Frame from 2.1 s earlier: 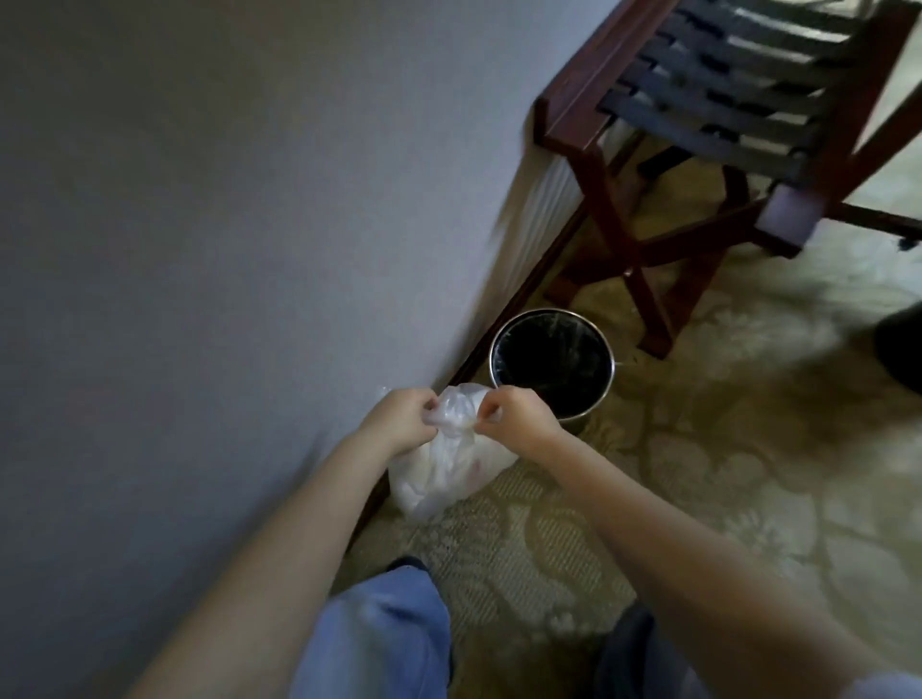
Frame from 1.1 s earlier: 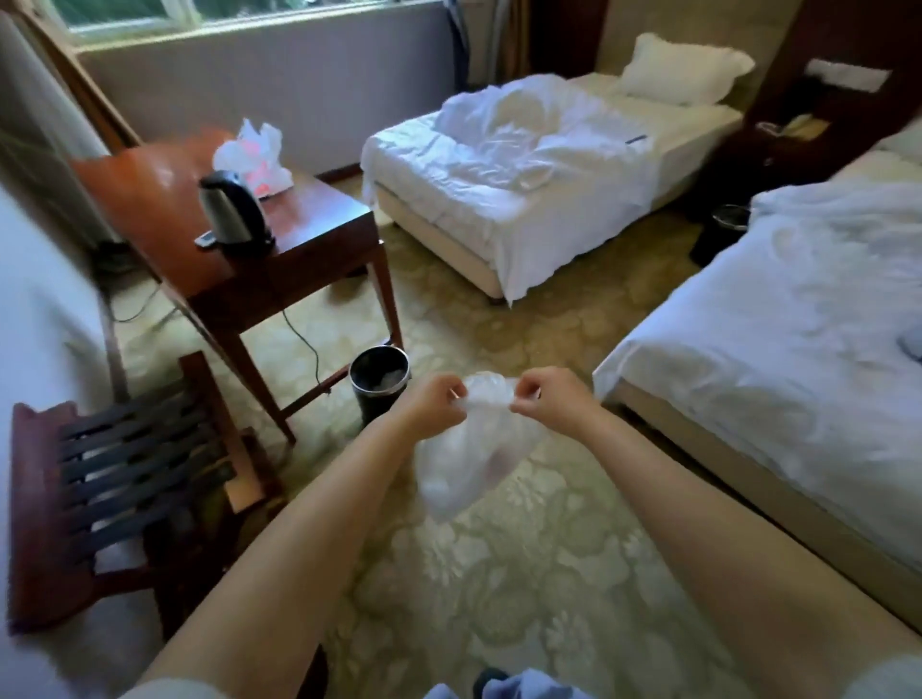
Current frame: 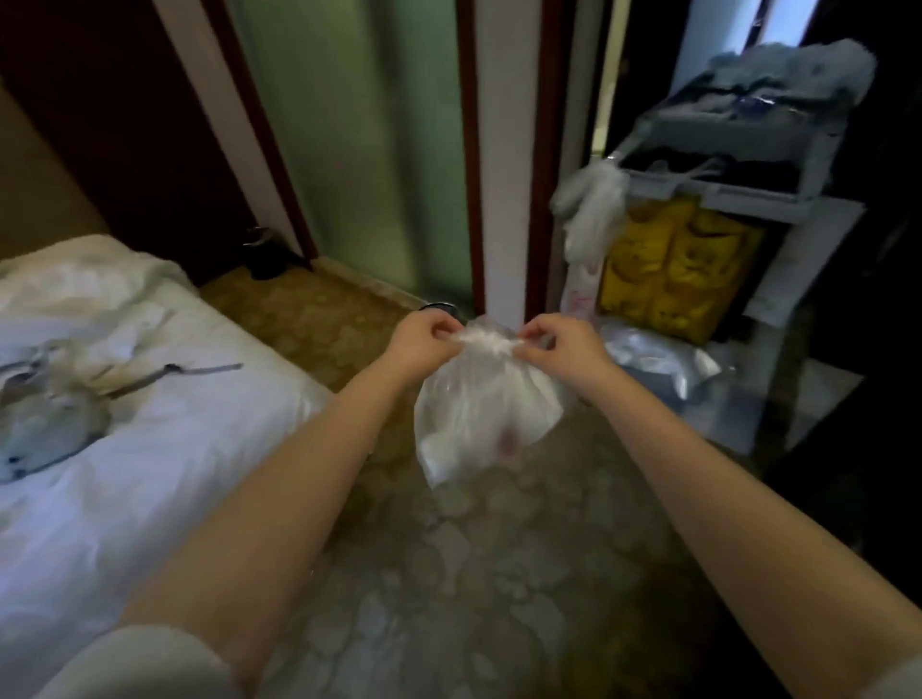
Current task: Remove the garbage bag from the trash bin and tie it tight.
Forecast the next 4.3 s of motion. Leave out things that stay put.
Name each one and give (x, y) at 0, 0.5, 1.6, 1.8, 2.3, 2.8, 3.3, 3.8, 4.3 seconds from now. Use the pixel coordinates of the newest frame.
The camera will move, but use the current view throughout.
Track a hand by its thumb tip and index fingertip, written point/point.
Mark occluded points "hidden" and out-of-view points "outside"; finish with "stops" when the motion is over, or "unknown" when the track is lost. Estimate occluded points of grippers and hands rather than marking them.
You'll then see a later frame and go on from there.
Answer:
knotted translucent garbage bag with white and red waste: (483, 404) (587, 269) (739, 131) (740, 118) (719, 192) (727, 204) (706, 188) (706, 188) hidden
left hand: (459, 345)/(462, 336) (596, 222)/(601, 217) (755, 88)/(757, 84) (757, 79)/(760, 76) (727, 181)/(723, 188) (712, 194)/(711, 201) (674, 127)/(671, 129) (548, 161)/(542, 163) (441, 261)/(429, 268)
right hand: (511, 347)/(515, 341) (619, 231)/(634, 228) (781, 93)/(784, 94) (782, 85)/(786, 85) (739, 178)/(744, 176) (739, 184)/(730, 187) (696, 128)/(688, 130) (575, 155)/(565, 159) (451, 239)/(442, 246)

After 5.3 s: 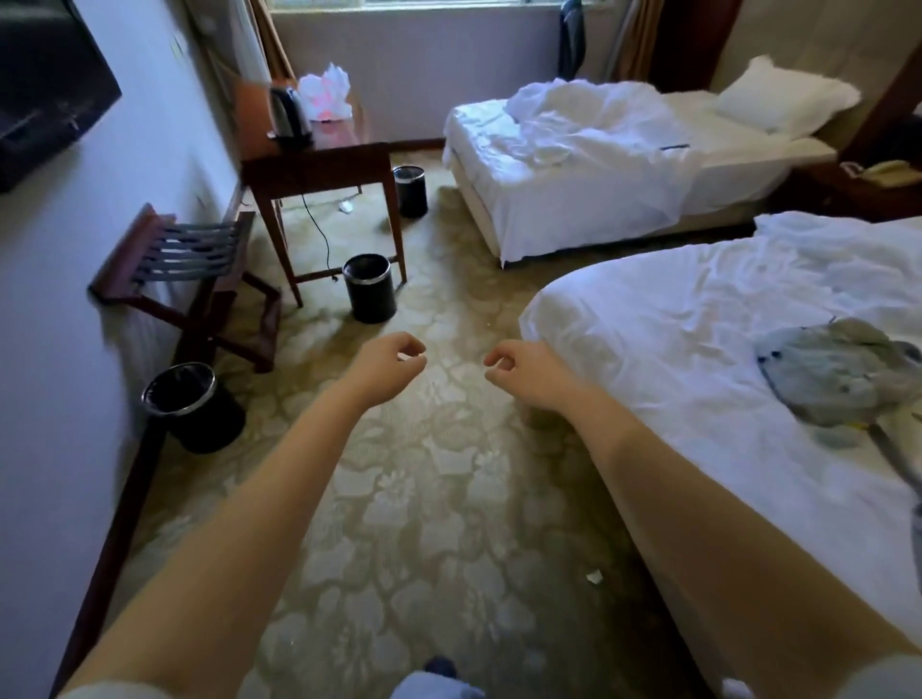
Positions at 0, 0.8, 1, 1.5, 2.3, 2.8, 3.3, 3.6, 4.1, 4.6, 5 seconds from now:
black trash bin outer sleeve with chrome rim: (370, 290) (370, 290) (370, 290) (370, 290) (370, 290) (371, 289) (371, 287) (370, 281) (364, 251) (344, 234) (316, 250)
left hand: (425, 354)/(424, 346) (389, 179)/(387, 182) (361, 170)/(360, 174) (335, 156)/(335, 161) (355, 246)/(355, 248) (352, 275)/(348, 268) (352, 279)/(346, 267) (349, 270)/(345, 259) (344, 236)/(338, 229) (321, 225)/(314, 213) (295, 238)/(287, 227)
right hand: (486, 368)/(484, 362) (429, 175)/(428, 178) (403, 165)/(400, 168) (368, 154)/(367, 156) (381, 244)/(381, 245) (383, 270)/(389, 262) (387, 274)/(389, 267) (384, 263)/(387, 257) (382, 232)/(383, 226) (364, 221)/(366, 211) (338, 240)/(339, 234)

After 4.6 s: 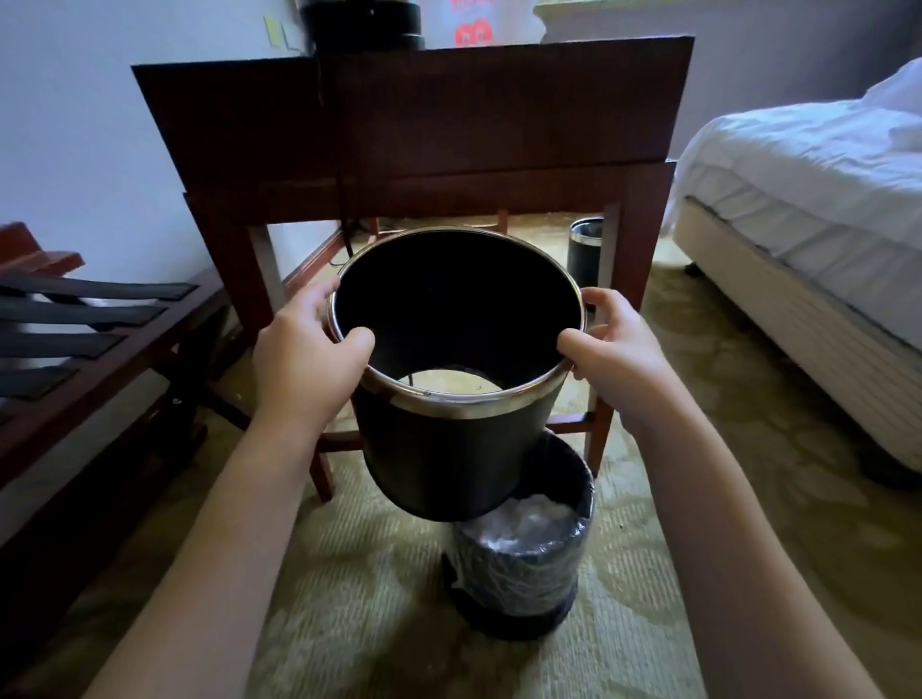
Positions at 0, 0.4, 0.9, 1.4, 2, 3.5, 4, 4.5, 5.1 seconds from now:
black trash bin outer sleeve with chrome rim: (455, 378) (333, 423) (331, 522) (335, 550) (319, 538) stops
clear plastic bin liner with tissue waste: (519, 536) (519, 536) (519, 536) (519, 536) (514, 533) (533, 542) (536, 539) (527, 540) (525, 512)
left hand: (356, 331)/(342, 275) (238, 375)/(224, 325) (252, 517)/(239, 468) (318, 517)/(307, 469) (517, 549)/(505, 540) (561, 576)/(534, 512) (486, 456)/(478, 459) (499, 441)/(488, 468) (473, 425)/(451, 419)
right hand: (559, 335)/(569, 288) (427, 396)/(439, 363) (388, 488)/(407, 456) (389, 493)/(398, 479) (551, 564)/(543, 528) (563, 497)/(565, 510) (557, 499)/(577, 478) (531, 470)/(566, 485) (571, 428)/(583, 435)

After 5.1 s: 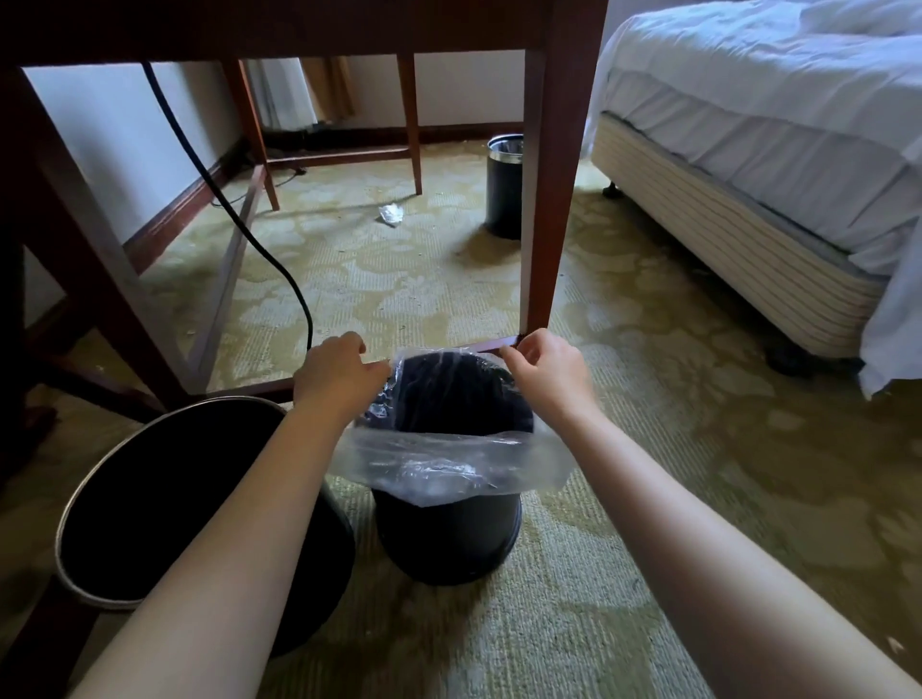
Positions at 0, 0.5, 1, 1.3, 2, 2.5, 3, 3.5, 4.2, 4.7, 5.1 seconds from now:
clear plastic bin liner with tissue waste: (451, 440) (451, 453) (464, 469) (462, 460) (449, 447) (416, 453) (448, 454) (450, 442) (442, 420) (456, 424) (445, 425)
left hand: (387, 355)/(359, 352) (350, 403)/(355, 412) (438, 459)/(404, 465) (447, 393)/(428, 357) (418, 330)/(412, 332) (390, 354)/(376, 365) (396, 399)/(379, 407) (411, 299)/(406, 331) (421, 351)/(392, 368) (418, 394)/(406, 387) (372, 371)/(367, 369)
right hand: (503, 343)/(517, 352) (521, 388)/(521, 411) (479, 389)/(501, 385) (500, 365)/(500, 372) (492, 386)/(504, 384) (444, 514)/(452, 452) (485, 459)/(525, 438) (494, 338)/(516, 366) (431, 465)/(435, 458) (461, 366)/(445, 321) (494, 359)/(495, 362)

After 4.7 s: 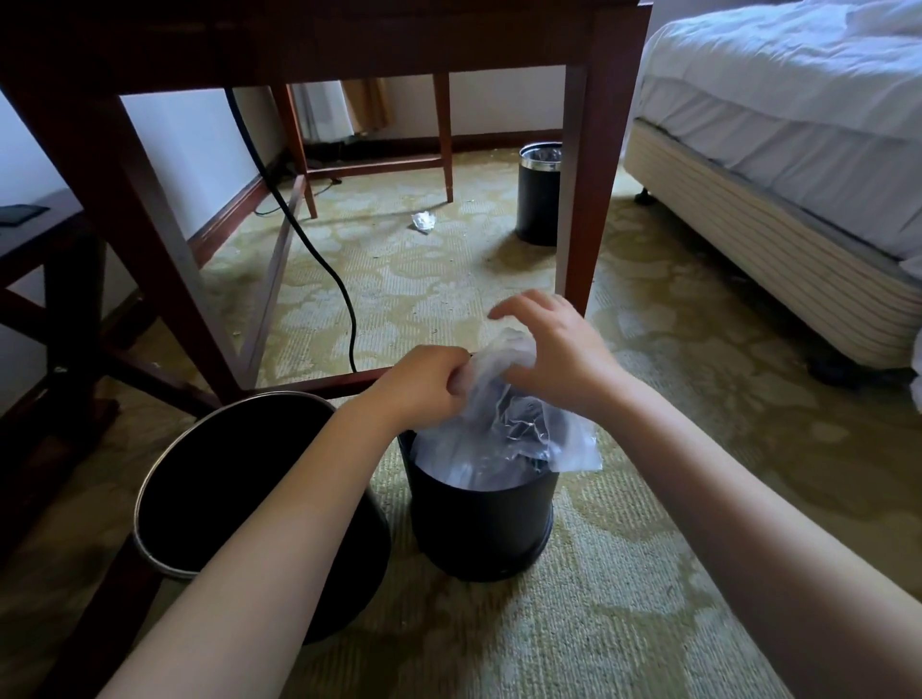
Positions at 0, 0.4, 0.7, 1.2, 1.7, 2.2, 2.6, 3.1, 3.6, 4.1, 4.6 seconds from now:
clear plastic bin liner with tissue waste: (497, 421) (486, 422) (482, 425) (490, 420) (510, 415) (488, 435) (486, 449) (501, 439) (473, 451) (499, 445) (502, 453)
left hand: (461, 391)/(451, 384) (418, 369)/(413, 367) (451, 332)/(457, 326) (483, 434)/(462, 349) (506, 357)/(507, 370) (524, 351)/(506, 355) (473, 385)/(466, 400) (457, 425)/(440, 416) (448, 411)/(443, 419) (491, 425)/(482, 395) (487, 427)/(495, 414)
right hand: (503, 366)/(488, 323) (533, 360)/(533, 363) (461, 388)/(470, 352) (470, 335)/(480, 344) (510, 302)/(509, 265) (488, 419)/(494, 416) (537, 420)/(531, 422) (531, 388)/(550, 383) (508, 450)/(502, 438) (514, 402)/(532, 414) (524, 399)/(521, 405)

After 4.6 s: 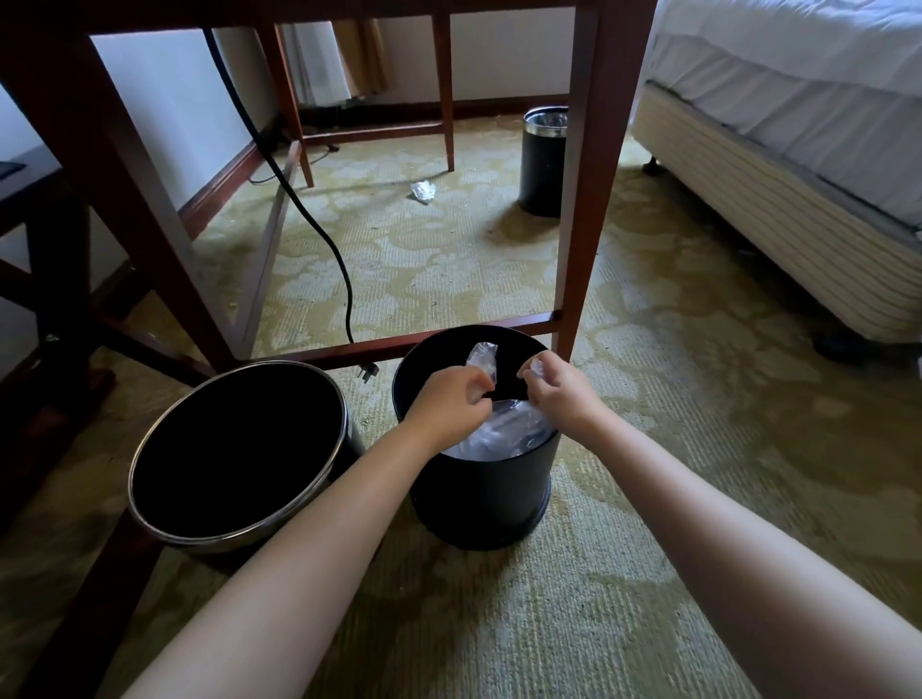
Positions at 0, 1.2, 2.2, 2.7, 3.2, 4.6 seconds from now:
clear plastic bin liner with tissue waste: (500, 424) (509, 416) (489, 416) (483, 417) (489, 417) (480, 414)
left hand: (486, 398)/(494, 385) (507, 389)/(505, 382) (479, 374)/(472, 366) (480, 368)/(479, 386) (485, 384)/(481, 382) (476, 372)/(471, 371)
right hand: (524, 370)/(520, 376) (524, 362)/(535, 371) (502, 375)/(512, 386) (498, 407)/(518, 427) (531, 387)/(525, 375) (482, 383)/(497, 387)

